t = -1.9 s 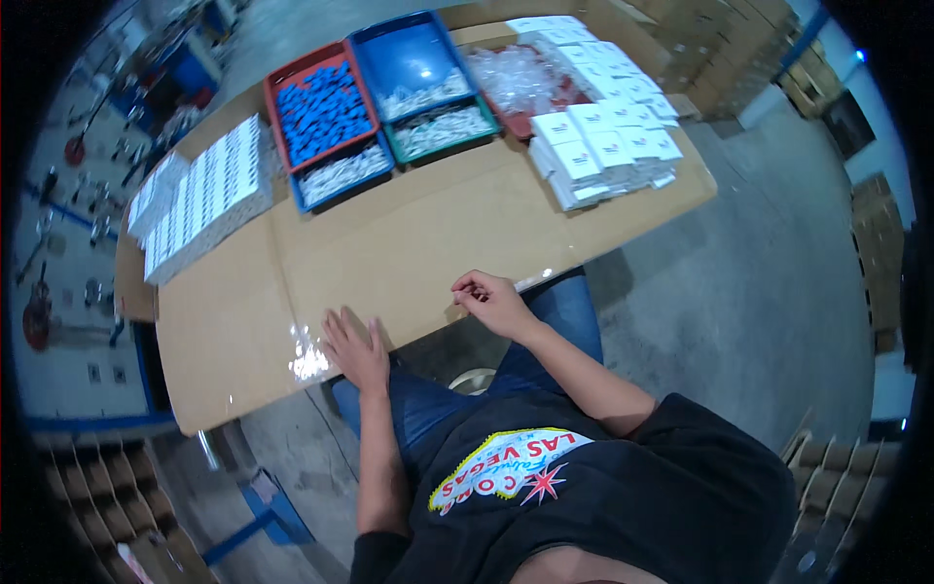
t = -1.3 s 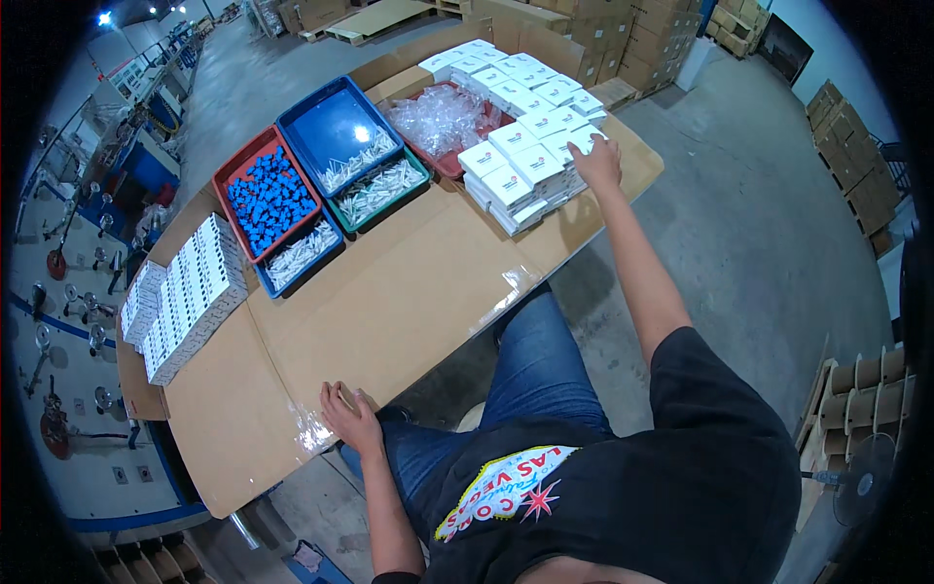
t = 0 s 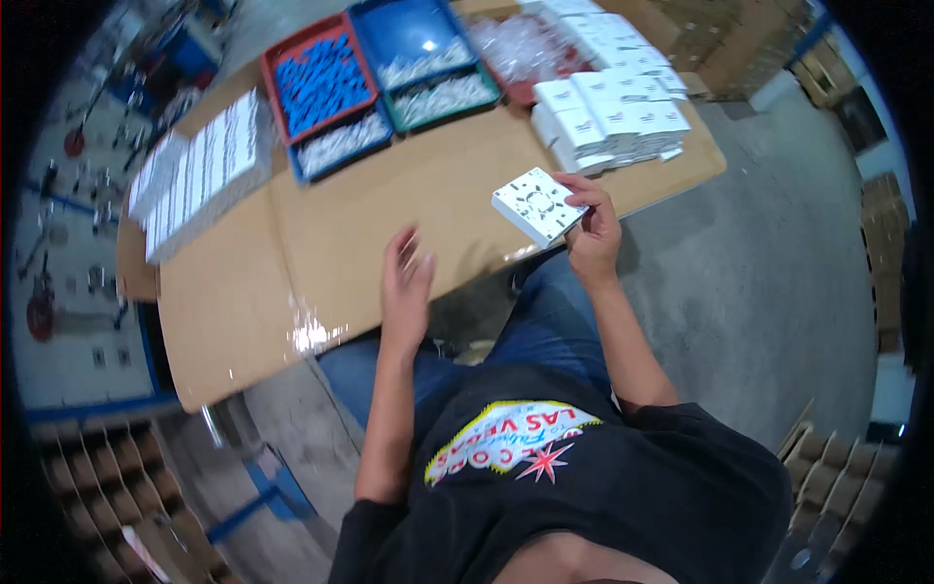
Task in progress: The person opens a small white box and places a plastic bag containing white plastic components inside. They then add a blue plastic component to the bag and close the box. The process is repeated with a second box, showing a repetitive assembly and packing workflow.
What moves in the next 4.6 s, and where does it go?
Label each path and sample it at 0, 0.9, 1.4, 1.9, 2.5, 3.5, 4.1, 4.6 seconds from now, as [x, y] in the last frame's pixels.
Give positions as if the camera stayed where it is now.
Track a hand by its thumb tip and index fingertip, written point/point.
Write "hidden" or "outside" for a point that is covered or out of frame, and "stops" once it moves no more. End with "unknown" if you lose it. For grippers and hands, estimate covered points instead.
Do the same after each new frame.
white square switch base: [539, 204] [452, 277] [452, 283] [444, 281] [444, 283] [435, 281] stops
white square cover plate: hidden [463, 273] [459, 279] [450, 277] [450, 279] [441, 276] [444, 283] [441, 276]
left hand: [431, 259]/[410, 230] [428, 263]/[470, 256] [428, 269]/[462, 262] [427, 274]/[454, 264] [427, 276]/[453, 267] [426, 282]/[424, 260] [430, 291]/[420, 258] [442, 299]/[402, 258]
right hand: [560, 219]/[572, 201] [464, 297]/[441, 250] [451, 314]/[438, 252] [450, 309]/[438, 256] [455, 308]/[440, 261] [437, 306]/[431, 254] [447, 303]/[431, 259] [448, 283]/[434, 251]

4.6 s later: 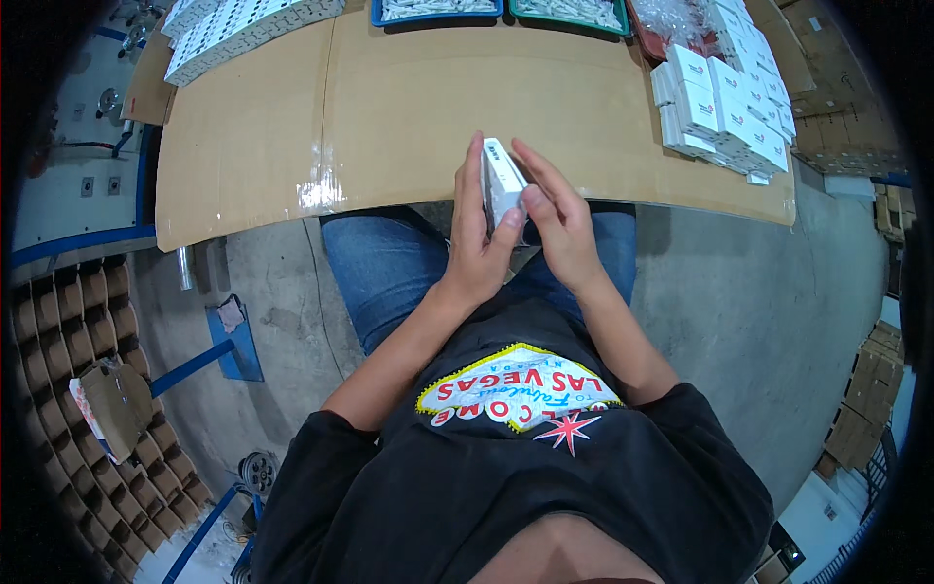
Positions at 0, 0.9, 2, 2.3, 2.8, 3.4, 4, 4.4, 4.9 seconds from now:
white square switch base: [499, 187] [477, 202] [496, 190] [493, 189] [493, 196] [507, 193] [510, 201] [500, 194] [498, 196]
white square cover plate: [512, 180] [493, 198] [509, 189] [502, 184] [500, 193] [515, 190] [519, 197] [507, 191] [505, 192]
left hand: [512, 206]/[479, 142] [497, 255]/[456, 161] [481, 185]/[513, 174] [480, 175]/[515, 178] [481, 185]/[511, 185] [528, 215]/[479, 145] [500, 180]/[528, 185] [490, 180]/[518, 180] [488, 181]/[517, 185]
right hand: [525, 192]/[519, 149] [506, 229]/[490, 174] [508, 221]/[511, 163] [504, 215]/[506, 171] [508, 221]/[503, 179] [535, 188]/[523, 151] [507, 227]/[512, 162] [510, 223]/[506, 162] [517, 217]/[504, 166]

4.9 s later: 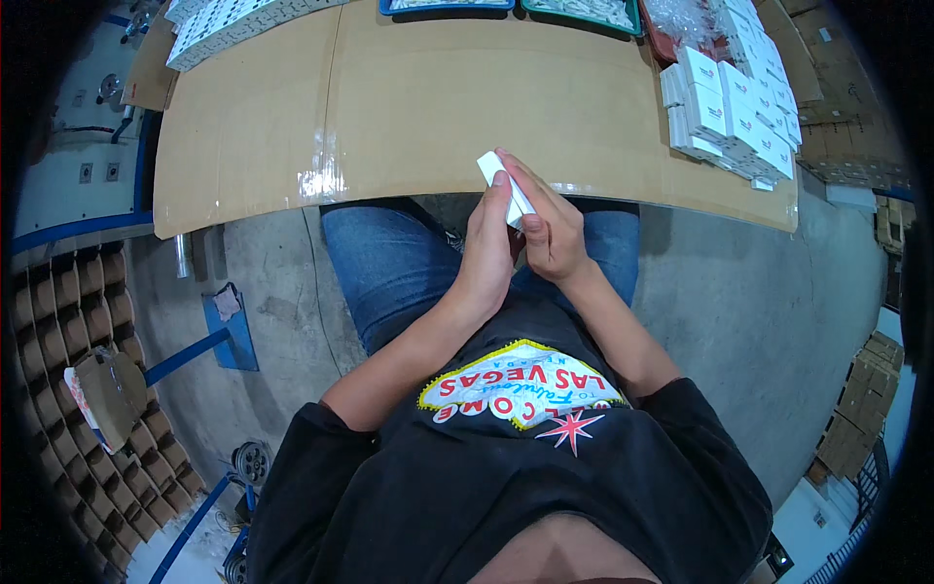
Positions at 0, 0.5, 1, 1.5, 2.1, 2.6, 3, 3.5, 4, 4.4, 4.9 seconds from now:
white square switch base: [505, 190] [498, 190] [519, 191] [519, 194] [517, 197] [502, 199] [491, 212] [495, 233] [457, 187] [460, 193] [507, 193]
white square cover plate: [512, 187] [507, 185] [531, 186] [530, 188] [529, 184] [514, 192] [503, 199] [509, 217] [475, 186] [469, 185] [518, 189]
left hand: [495, 175]/[524, 180] [489, 176]/[516, 173] [528, 213]/[500, 145] [538, 234]/[505, 154] [537, 236]/[505, 154] [538, 270]/[478, 142] [518, 261]/[478, 158] [516, 290]/[483, 173] [426, 204]/[446, 136] [402, 157]/[468, 136] [484, 167]/[529, 171]
right hand: [524, 213]/[512, 160] [531, 211]/[505, 156] [516, 195]/[519, 151] [522, 203]/[520, 154] [542, 203]/[519, 151] [508, 195]/[493, 166] [503, 200]/[475, 193] [512, 218]/[490, 182] [502, 228]/[485, 182] [482, 239]/[495, 182] [508, 219]/[513, 162]

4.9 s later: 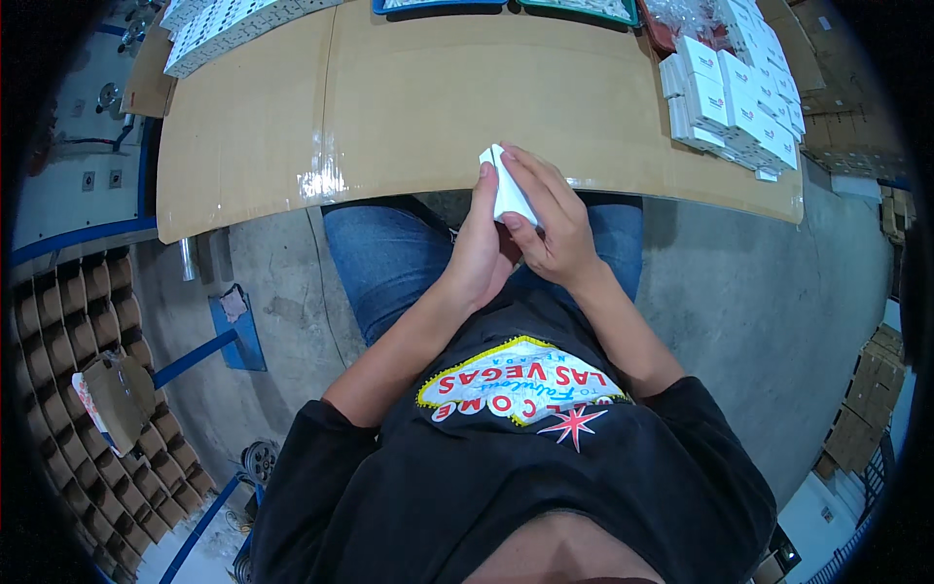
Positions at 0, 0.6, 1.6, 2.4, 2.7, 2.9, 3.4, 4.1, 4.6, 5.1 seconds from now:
white square switch base: [504, 190] [497, 197] [515, 184] [487, 178] [493, 181] [492, 183] [487, 185] [487, 194] [483, 190] [503, 210]
white square cover plate: [515, 185] [510, 185] [526, 175] [499, 175] [504, 178] [504, 178] [498, 176] [497, 187] [496, 187] [519, 206]
left hand: [480, 164]/[527, 167] [476, 169]/[522, 169] [506, 172]/[528, 171] [481, 164]/[511, 170] [484, 163]/[514, 170] [483, 166]/[514, 171] [473, 166]/[508, 171] [465, 163]/[506, 170] [469, 164]/[509, 162] [526, 227]/[494, 145]
right hand: [505, 215]/[509, 159] [512, 210]/[507, 163] [555, 175]/[517, 144] [513, 212]/[511, 167] [518, 208]/[511, 163] [522, 207]/[510, 167] [515, 205]/[506, 166] [520, 202]/[502, 172] [511, 204]/[500, 180] [525, 203]/[518, 168]

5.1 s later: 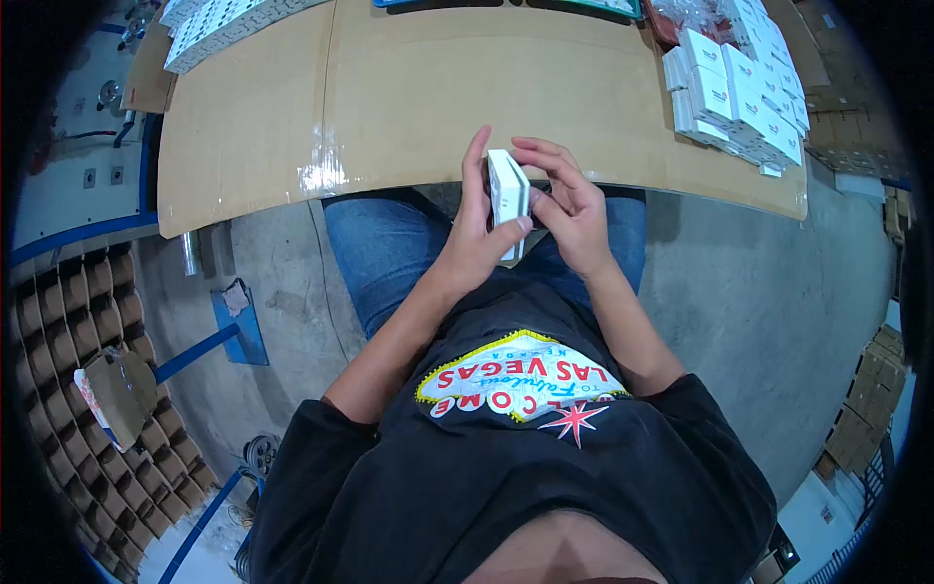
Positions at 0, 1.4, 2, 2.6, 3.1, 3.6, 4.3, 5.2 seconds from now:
white square switch base: [505, 201] [491, 179] [481, 175] [477, 167] [463, 118] [449, 102] [433, 110] [431, 128]
white square cover plate: [521, 197] [504, 176] [500, 165] [545, 152] [561, 100] [572, 103] [585, 97] [585, 97]
left hand: [528, 218]/[495, 136] [470, 161]/[489, 138] [454, 157]/[494, 148] [447, 149]/[467, 130] [464, 117]/[420, 97] [477, 121]/[417, 90] [469, 129]/[402, 92] [471, 139]/[408, 101]
right hand: [527, 195]/[520, 159] [498, 225]/[503, 158] [510, 196]/[503, 148] [575, 139]/[555, 136] [568, 129]/[591, 108] [564, 134]/[570, 114] [669, 39]/[666, 35] outside

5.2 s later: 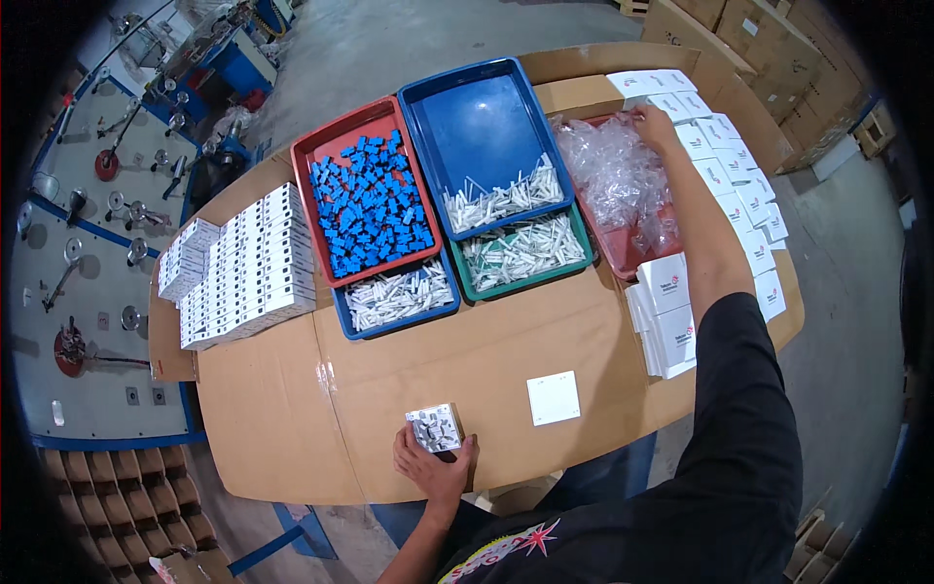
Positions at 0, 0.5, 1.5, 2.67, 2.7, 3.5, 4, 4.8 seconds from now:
white square switch base: [435, 429] [436, 417] [424, 450] stops
small clear plastic bag: hidden [648, 132] [482, 449] [490, 440] [494, 440] [494, 438] [488, 450] [487, 448]
left hand: [469, 440]/[408, 425] [456, 435]/[403, 424] [458, 451]/[468, 452] [493, 459]/[488, 452] [493, 459]/[489, 452] [501, 456]/[494, 449] [486, 446]/[494, 432] [493, 471]/[450, 441]
right hand: [636, 118]/[630, 110] [663, 122]/[653, 118] [541, 438]/[536, 434] [504, 455]/[501, 449] [505, 455]/[501, 449] [515, 441]/[512, 432] [509, 443]/[503, 431] [508, 440]/[503, 423]

